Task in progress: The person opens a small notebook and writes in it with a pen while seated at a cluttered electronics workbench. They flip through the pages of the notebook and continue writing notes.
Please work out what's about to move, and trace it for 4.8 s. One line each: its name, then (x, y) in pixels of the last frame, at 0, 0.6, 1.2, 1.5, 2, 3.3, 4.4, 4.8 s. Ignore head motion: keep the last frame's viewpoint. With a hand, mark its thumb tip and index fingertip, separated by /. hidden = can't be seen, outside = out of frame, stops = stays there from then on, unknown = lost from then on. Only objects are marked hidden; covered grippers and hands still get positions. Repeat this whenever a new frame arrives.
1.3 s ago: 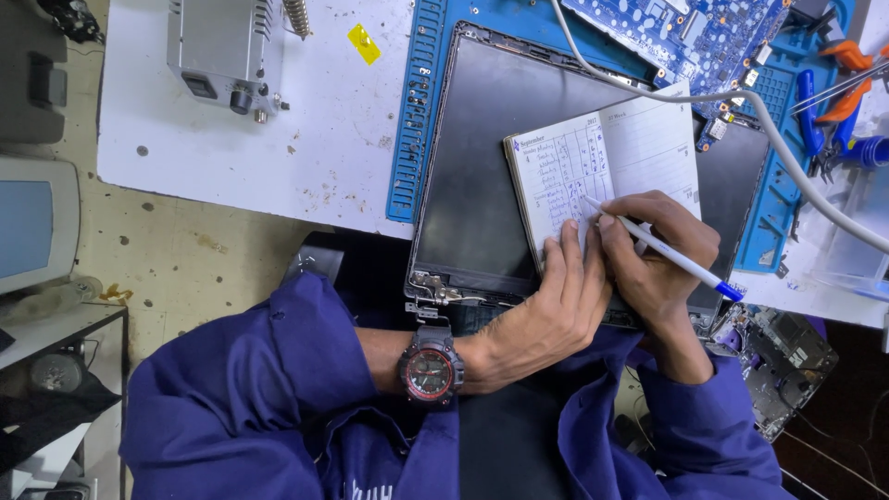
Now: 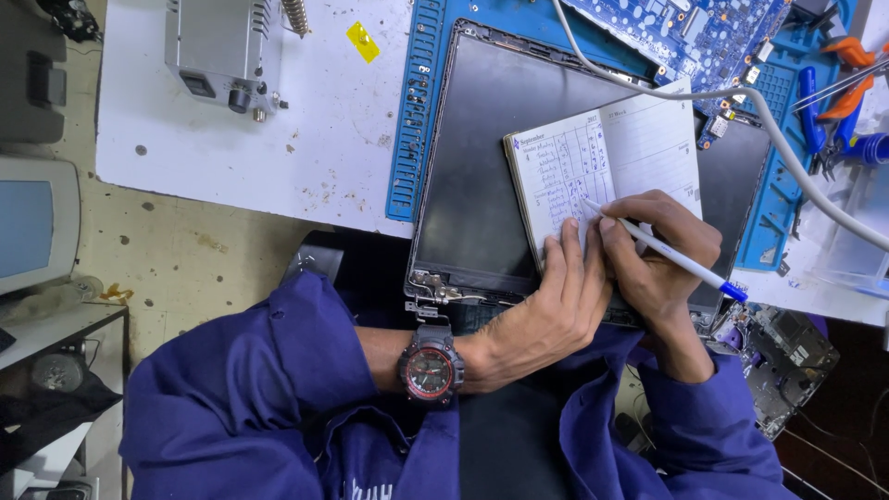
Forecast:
white pen with blue cap: (665, 250) (664, 250) (666, 252) (667, 252) (660, 287) (672, 247) (671, 231) (671, 231)
left hand: (584, 296)/(597, 247) (586, 297)/(597, 248) (586, 296)/(596, 248) (586, 296)/(597, 247) (592, 309)/(605, 261) (580, 280)/(603, 241) (586, 282)/(604, 241) (575, 271)/(600, 241)
right hand: (602, 209)/(606, 207) (600, 210)/(602, 209) (604, 213)/(604, 213) (605, 212)/(605, 212) (592, 235)/(594, 236) (620, 211)/(616, 208) (617, 197)/(614, 193) (618, 197)/(613, 194)

